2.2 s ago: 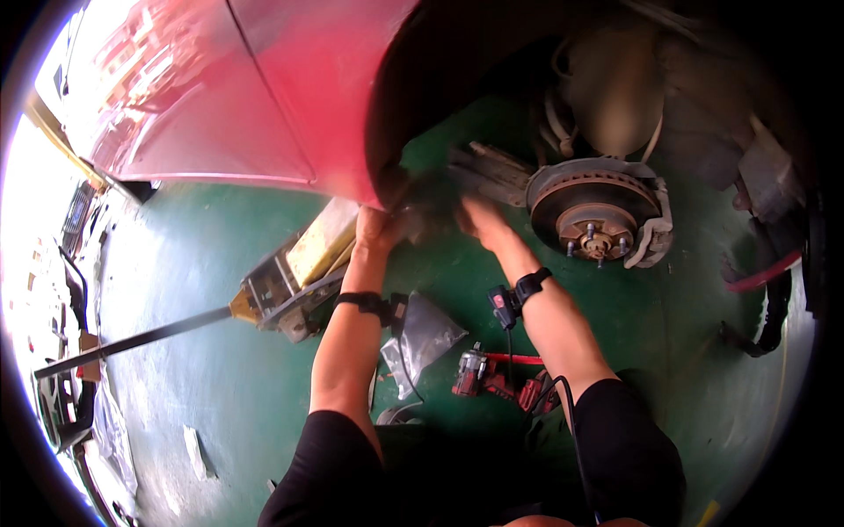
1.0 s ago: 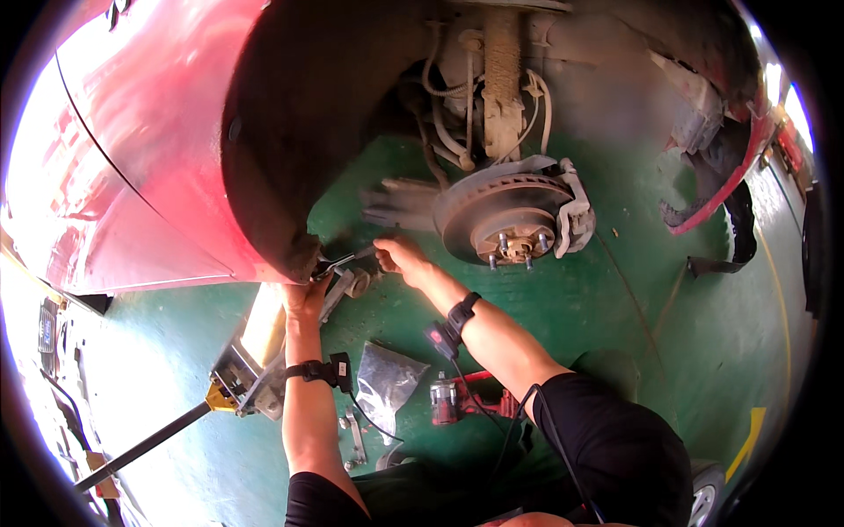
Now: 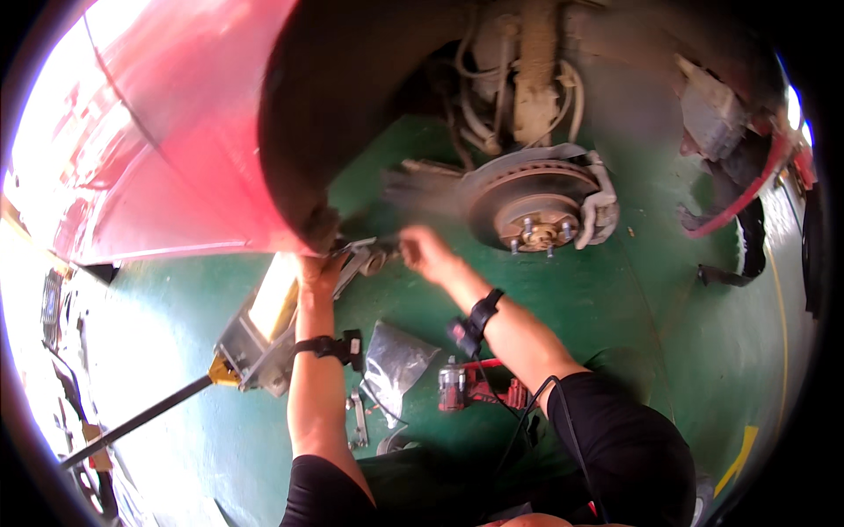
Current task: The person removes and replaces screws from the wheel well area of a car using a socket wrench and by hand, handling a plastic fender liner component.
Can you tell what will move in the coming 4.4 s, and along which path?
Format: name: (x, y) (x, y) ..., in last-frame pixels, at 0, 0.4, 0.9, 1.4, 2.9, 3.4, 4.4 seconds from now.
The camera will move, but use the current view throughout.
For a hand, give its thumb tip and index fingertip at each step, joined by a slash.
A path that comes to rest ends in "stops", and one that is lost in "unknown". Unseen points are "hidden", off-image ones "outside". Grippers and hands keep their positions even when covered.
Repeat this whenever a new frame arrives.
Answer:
ratchet socket wrench with grey grip: (373, 242) (350, 224) (392, 227) (398, 255) (379, 284) (365, 300) (381, 271)
left hand: (307, 226)/(322, 218) (334, 234)/(333, 216) (342, 228)/(349, 219) (350, 233)/(363, 227) (342, 238)/(359, 226) (348, 244)/(349, 248) (357, 248)/(356, 239)
right hand: (404, 231)/(407, 237) (365, 203)/(363, 206) (421, 204)/(419, 217) (471, 194)/(471, 182) (495, 168)/(498, 164) (490, 168)/(497, 165) (488, 177)/(495, 172)

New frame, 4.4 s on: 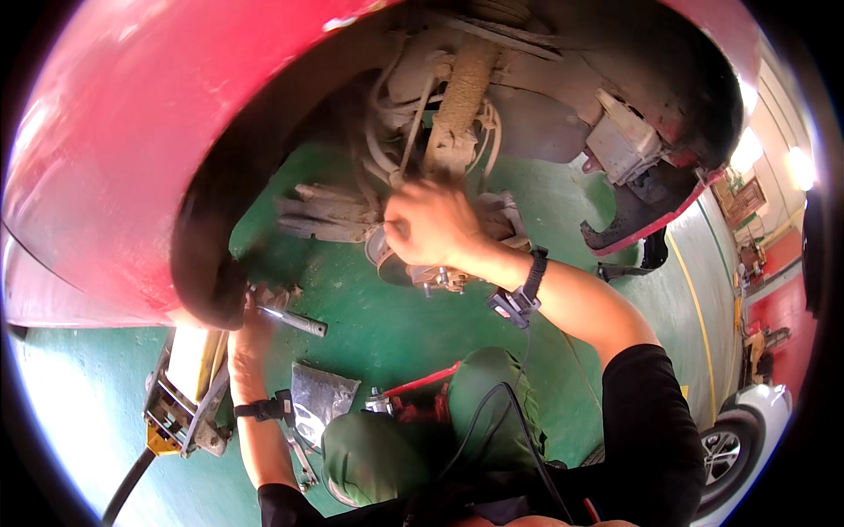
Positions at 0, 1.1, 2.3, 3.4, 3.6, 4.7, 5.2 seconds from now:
ratchet socket wrench with grey grip: (287, 318) (251, 361) (290, 300) (281, 280) (261, 354) (286, 297) (279, 288)
left hand: (259, 297)/(256, 285) (228, 303)/(239, 310) (244, 300)/(246, 283) (223, 296)/(235, 278) (227, 290)/(243, 291) (230, 291)/(236, 271) (245, 291)/(230, 271)

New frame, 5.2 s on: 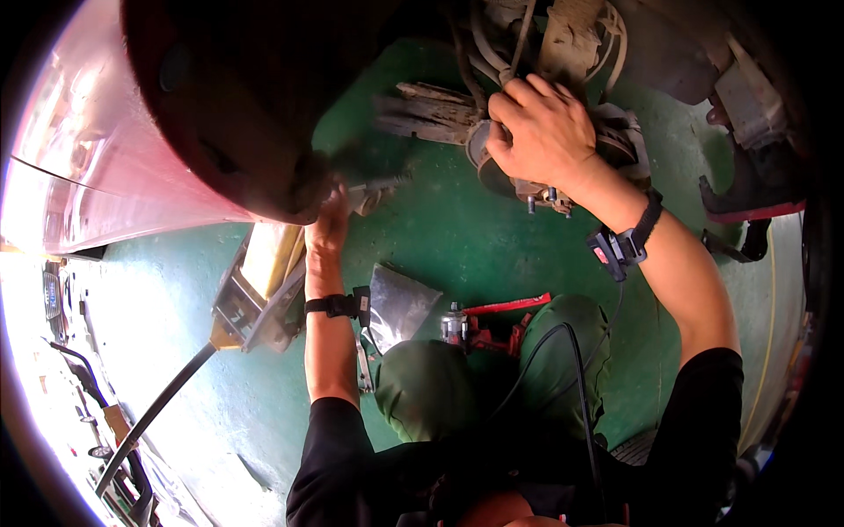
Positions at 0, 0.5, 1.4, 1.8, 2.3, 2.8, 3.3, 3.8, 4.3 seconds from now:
ratchet socket wrench with grey grip: (369, 186) (353, 176) (369, 176) (373, 206) (394, 189) (378, 146) (364, 212) (364, 195) (386, 172)
left hand: (331, 189)/(317, 168) (344, 181)/(332, 172) (296, 165)/(312, 146) (317, 160)/(324, 159) (346, 142)/(355, 134) (328, 161)/(335, 146) (326, 157)/(334, 148) (302, 163)/(312, 151) (318, 155)/(333, 146)
right hand: (502, 127)/(502, 105) (506, 127)/(508, 104) (389, 182)/(374, 146) (382, 236)/(394, 232) (403, 231)/(411, 222) (403, 131)/(400, 109) (366, 250)/(376, 228) (398, 202)/(407, 191) (427, 165)/(429, 152)

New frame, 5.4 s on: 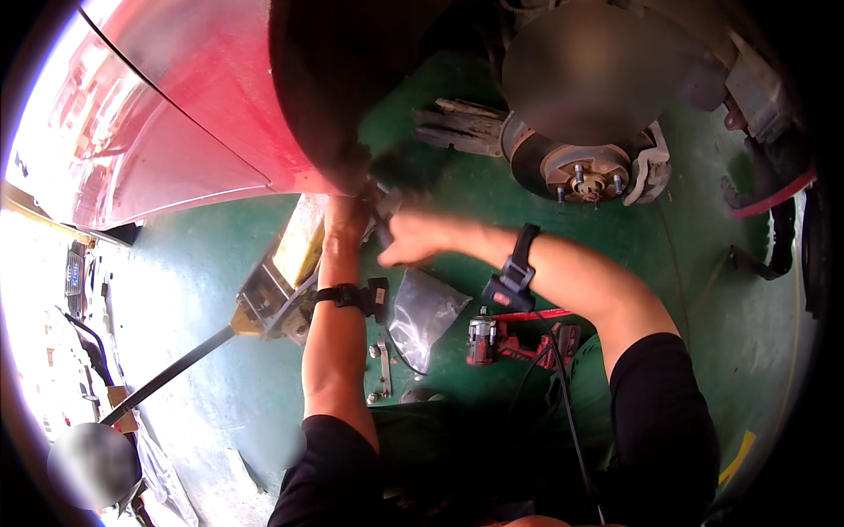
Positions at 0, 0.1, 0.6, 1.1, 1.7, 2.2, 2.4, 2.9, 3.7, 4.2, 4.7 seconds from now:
ratchet socket wrench with grey grip: (380, 224) (406, 199) (401, 194) (399, 204) (410, 184) (406, 191) (398, 209) (397, 220) (419, 177) (430, 174) (429, 203)
left hand: (353, 170)/(357, 162) (365, 165)/(370, 159) (357, 171)/(363, 160) (359, 162)/(364, 153) (354, 163)/(366, 152) (378, 179)/(367, 156) (381, 172)/(370, 151) (350, 158)/(363, 148) (382, 173)/(372, 148) (390, 164)/(384, 149) (381, 167)/(374, 151)
right hand: (388, 257)/(414, 255) (430, 219)/(439, 213) (423, 209)/(433, 196) (409, 234)/(424, 229) (440, 192)/(447, 188) (441, 198)/(444, 190) (417, 234)/(426, 226) (414, 244)/(431, 239) (447, 182)/(455, 175) (458, 180)/(464, 166) (445, 227)/(456, 223)

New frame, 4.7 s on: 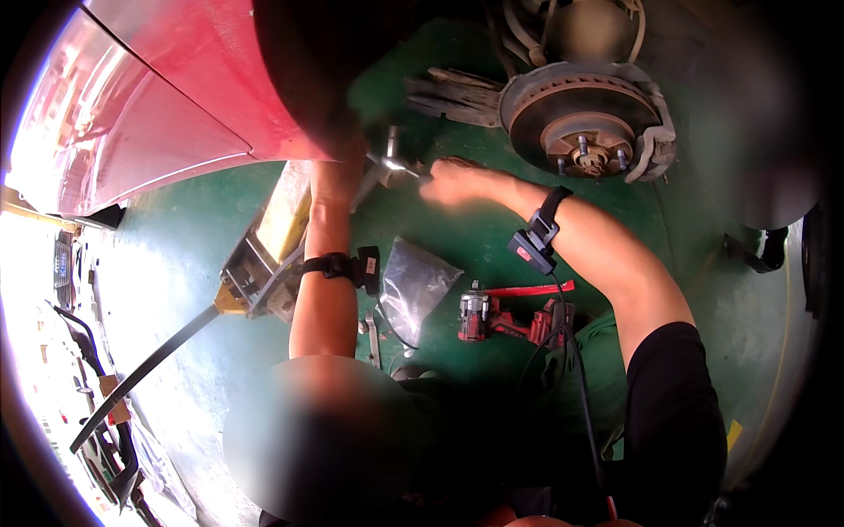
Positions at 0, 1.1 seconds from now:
ratchet socket wrench with grey grip: (414, 173) (448, 209)
right hand: (431, 198)/(442, 193) (468, 216)/(478, 214)

